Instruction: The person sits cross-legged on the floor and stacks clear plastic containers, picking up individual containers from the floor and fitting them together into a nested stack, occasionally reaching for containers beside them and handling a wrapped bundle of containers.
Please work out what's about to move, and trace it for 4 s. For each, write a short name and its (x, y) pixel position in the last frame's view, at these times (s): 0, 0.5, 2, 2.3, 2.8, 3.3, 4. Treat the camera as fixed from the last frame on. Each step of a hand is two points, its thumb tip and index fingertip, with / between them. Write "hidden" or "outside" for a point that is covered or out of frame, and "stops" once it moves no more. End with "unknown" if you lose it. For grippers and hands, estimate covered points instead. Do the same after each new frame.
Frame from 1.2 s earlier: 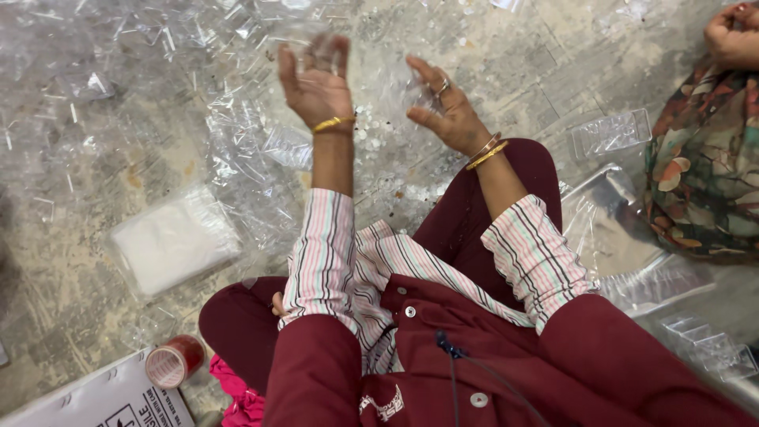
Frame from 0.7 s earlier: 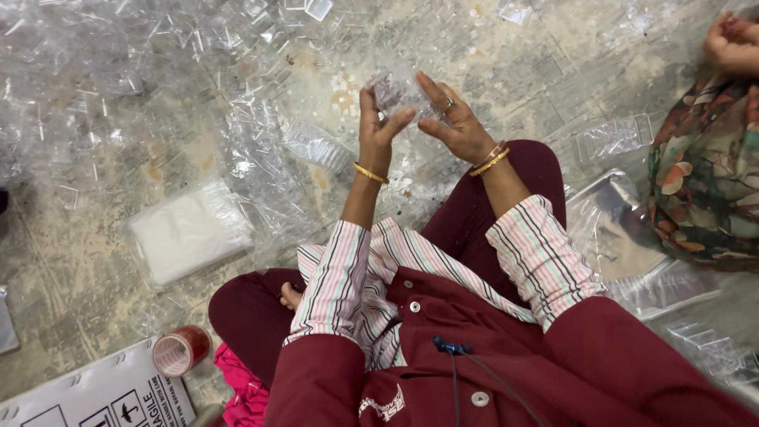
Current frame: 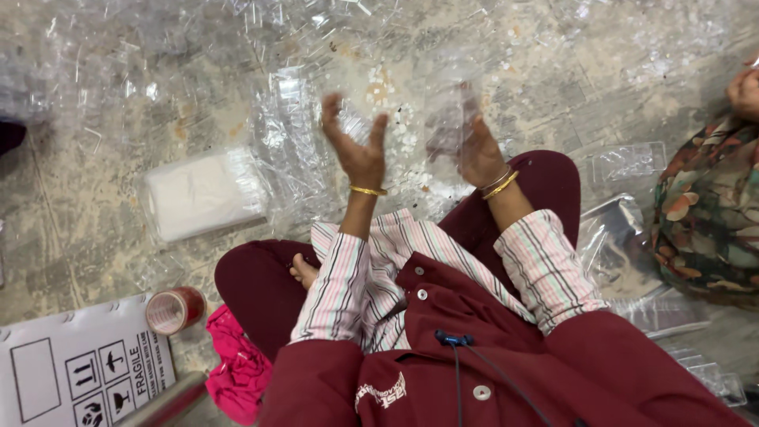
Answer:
stack of clear plastic containers: (451, 121) (434, 116) (284, 265) (282, 233) (260, 204) (190, 276) (255, 341)
wrapped bundle of clear containers: (291, 140) (291, 140) (291, 140) (291, 140) (291, 140) (291, 140) (253, 323)
left hand: (395, 118)/(338, 92) (384, 128)/(340, 106) (295, 324)/(250, 278) (305, 288)/(249, 261) (302, 273)/(246, 265) (275, 316)/(214, 311) (295, 392)/(230, 376)
right hand: (481, 116)/(457, 85) (445, 125)/(450, 88) (324, 232)/(267, 271) (283, 260)/(210, 300) (309, 212)/(313, 162) (319, 201)/(323, 197) (292, 268)/(194, 266)

